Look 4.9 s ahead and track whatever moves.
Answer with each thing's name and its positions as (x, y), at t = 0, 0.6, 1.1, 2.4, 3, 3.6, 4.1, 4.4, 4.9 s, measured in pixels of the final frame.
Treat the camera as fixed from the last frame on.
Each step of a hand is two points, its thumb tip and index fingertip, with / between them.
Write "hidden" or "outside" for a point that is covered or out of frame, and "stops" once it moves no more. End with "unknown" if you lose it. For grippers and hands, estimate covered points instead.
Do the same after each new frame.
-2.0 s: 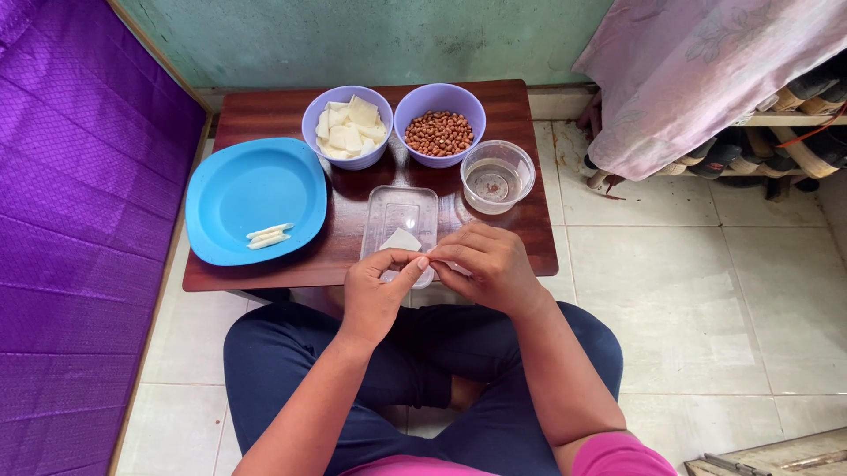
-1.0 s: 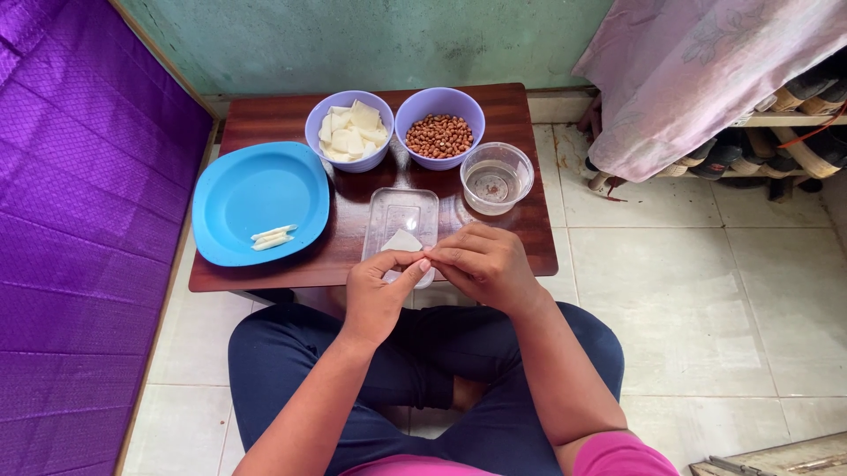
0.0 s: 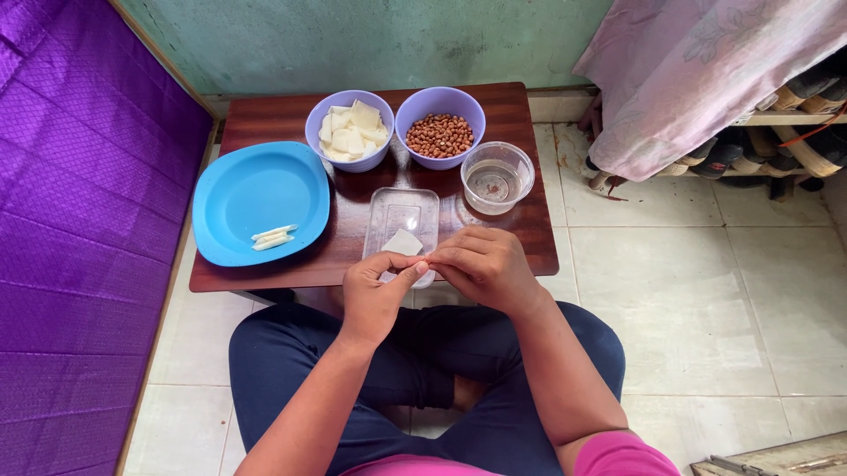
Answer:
left hand: (428, 269)/(424, 262) (431, 269)/(426, 262) (427, 266)/(431, 267) (416, 273)/(417, 291) (432, 413)/(432, 399) outside (361, 403)/(364, 399) (378, 304)/(379, 309) (406, 262)/(405, 251)
right hand: (433, 255)/(434, 264) (432, 254)/(435, 264) (431, 255)/(433, 259) (417, 280)/(419, 277) (429, 416)/(436, 420) outside (372, 392)/(374, 388) (380, 298)/(382, 298) (409, 254)/(411, 251)

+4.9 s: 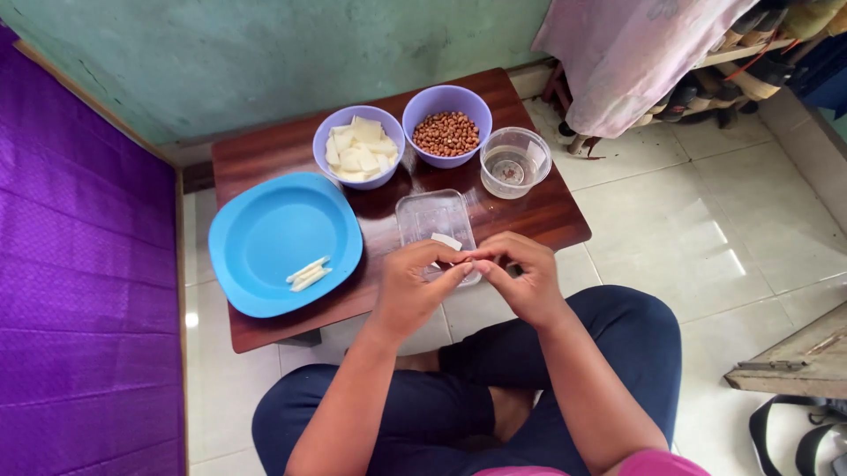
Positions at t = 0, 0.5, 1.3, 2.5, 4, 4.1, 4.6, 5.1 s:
small reddish-brown peanut: (464, 259) (458, 257) (447, 254) (445, 251) (443, 252) hidden hidden hidden
left hand: (471, 270)/(469, 259) (447, 261)/(446, 258) stops
right hand: (472, 261)/(471, 257) (448, 255)/(453, 259) (442, 259)/(445, 253) (446, 256)/(449, 254) (444, 258)/(447, 252) (445, 255)/(446, 251) stops

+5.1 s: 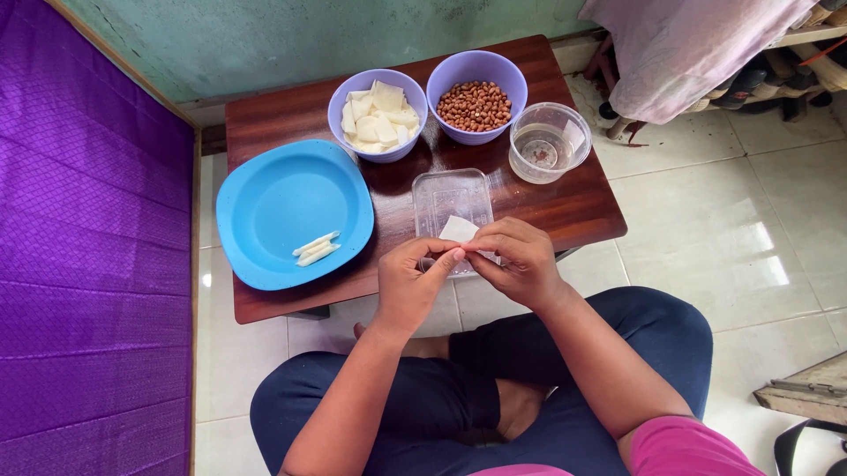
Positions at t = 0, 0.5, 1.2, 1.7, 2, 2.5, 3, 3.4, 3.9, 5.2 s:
small reddish-brown peanut: hidden hidden hidden (460, 244) (464, 238) (471, 229) (467, 234) (465, 226) (457, 225) (454, 228)
left hand: (463, 253)/(461, 249) (460, 252)/(462, 248) (461, 254)/(460, 248) (461, 252)/(458, 242) (459, 252)/(457, 237) (466, 260)/(466, 252) (454, 236)/(462, 229) (454, 228)/(446, 208) (455, 231)/(451, 207) (455, 238)/(448, 208)
right hand: (464, 247)/(466, 248) (463, 246)/(464, 247) (464, 245)/(464, 249) (463, 245)/(460, 242) (466, 243)/(466, 238) (472, 232)/(473, 226) (468, 239)/(470, 235) (467, 233)/(468, 227) (462, 232)/(465, 225) (457, 236)/(460, 228)

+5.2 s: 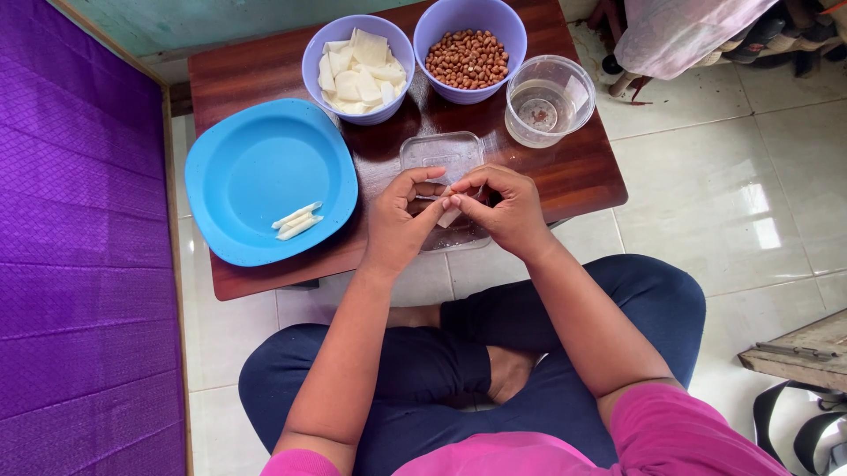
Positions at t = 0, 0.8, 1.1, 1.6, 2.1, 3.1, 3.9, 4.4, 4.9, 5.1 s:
left hand: (450, 203)/(442, 169) (443, 204)/(446, 172) (442, 205)/(447, 173) (439, 201)/(442, 170) (444, 197)/(442, 173) (448, 204)/(441, 183) stops

